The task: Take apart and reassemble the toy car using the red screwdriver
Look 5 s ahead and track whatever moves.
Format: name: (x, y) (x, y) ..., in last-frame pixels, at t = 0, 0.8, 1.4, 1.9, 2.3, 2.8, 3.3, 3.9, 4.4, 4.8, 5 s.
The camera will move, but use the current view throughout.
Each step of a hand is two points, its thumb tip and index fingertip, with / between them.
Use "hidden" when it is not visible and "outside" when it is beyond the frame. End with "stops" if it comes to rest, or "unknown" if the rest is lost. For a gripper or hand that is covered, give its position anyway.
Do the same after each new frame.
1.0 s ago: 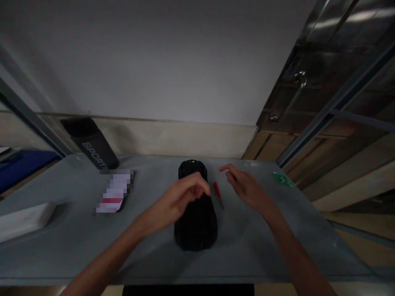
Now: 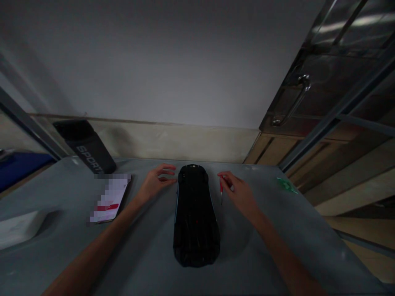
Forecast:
left hand: (176, 180)/(175, 170) (183, 191)/(184, 170) stops
right hand: (221, 179)/(217, 178) (221, 182)/(220, 175) (218, 186)/(214, 179) (218, 186)/(216, 180) (214, 187)/(213, 177) (215, 188)/(213, 178) (216, 189)/(210, 175) (215, 187)/(209, 178) (213, 188)/(207, 180) stops

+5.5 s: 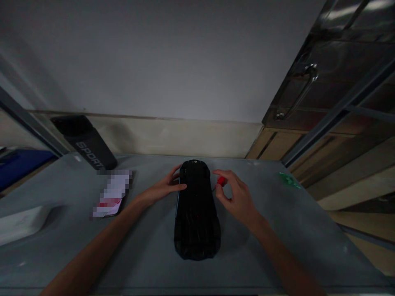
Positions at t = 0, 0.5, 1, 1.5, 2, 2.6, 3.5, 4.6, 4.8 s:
red screwdriver: (220, 182) (220, 182) (222, 181) (222, 180) (196, 176) (181, 178) (184, 180) stops
right hand: (217, 184)/(211, 173) (217, 183)/(209, 174) (217, 182)/(212, 174) (219, 182)/(213, 174) (193, 175)/(194, 176) (177, 180)/(176, 180) (179, 181)/(173, 179) (178, 183)/(175, 183) (178, 186)/(173, 183)

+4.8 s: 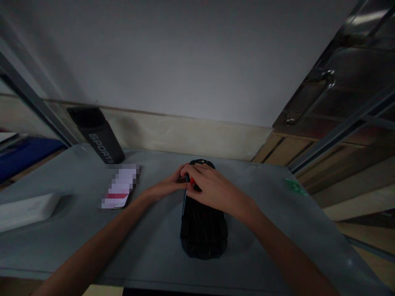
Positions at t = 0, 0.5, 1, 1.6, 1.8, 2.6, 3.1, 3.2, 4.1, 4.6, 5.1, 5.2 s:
red screwdriver: (192, 181) (192, 180) (191, 179) (195, 171) (230, 166) (233, 195) (233, 195) (233, 195) (233, 195) hidden hidden hidden
black toy car chassis: (204, 210) (204, 210) (204, 210) (204, 210) (204, 210) (204, 210) (204, 207) (205, 208) (205, 211) (218, 213) (255, 207) (256, 206)
left hand: (190, 187)/(193, 165) (191, 186)/(194, 166) (190, 186)/(194, 171) (193, 186)/(194, 165) (194, 185)/(193, 163) (190, 186)/(192, 162) (187, 177)/(191, 160) (186, 180)/(191, 160) (190, 189)/(191, 160) (192, 188)/(191, 159) stops
right hand: (187, 184)/(182, 180) (188, 182)/(181, 180) (185, 181)/(181, 180) (195, 177)/(187, 171) (224, 171)/(217, 163) (224, 171)/(219, 170) (209, 155)/(203, 162) (211, 154)/(204, 160) (186, 192)/(190, 165) (215, 195)/(214, 168) (268, 195)/(262, 195) (266, 195)/(259, 195)

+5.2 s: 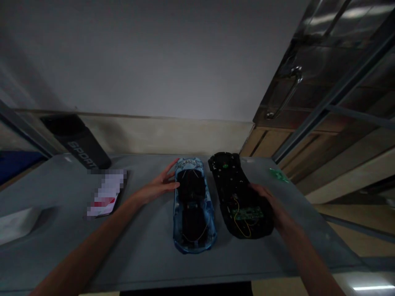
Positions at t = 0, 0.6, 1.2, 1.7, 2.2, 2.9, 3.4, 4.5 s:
black toy car chassis: (238, 197) (229, 197) stops
right hand: (248, 185)/(243, 187) (235, 190)/(227, 187) stops

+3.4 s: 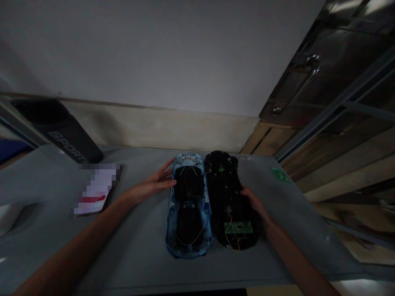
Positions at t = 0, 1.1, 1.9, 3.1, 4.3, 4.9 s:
black toy car chassis: (230, 200) (229, 200) (229, 200) (245, 191) (187, 210) (191, 206)
right hand: (235, 191)/(227, 184) (236, 191)/(229, 186) (236, 191)/(228, 185) (251, 185)/(239, 186) (168, 195)/(185, 167) (174, 188)/(189, 169)

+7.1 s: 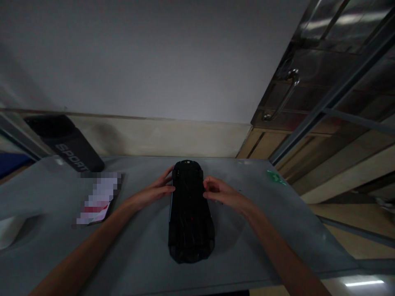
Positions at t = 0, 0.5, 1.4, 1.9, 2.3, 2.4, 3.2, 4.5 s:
right hand: (201, 196)/(206, 190) (201, 195)/(207, 191) (242, 189)/(240, 192) (228, 189)/(227, 193) (173, 196)/(173, 199) (173, 195)/(172, 198) (173, 196)/(172, 198) (179, 186)/(177, 187)

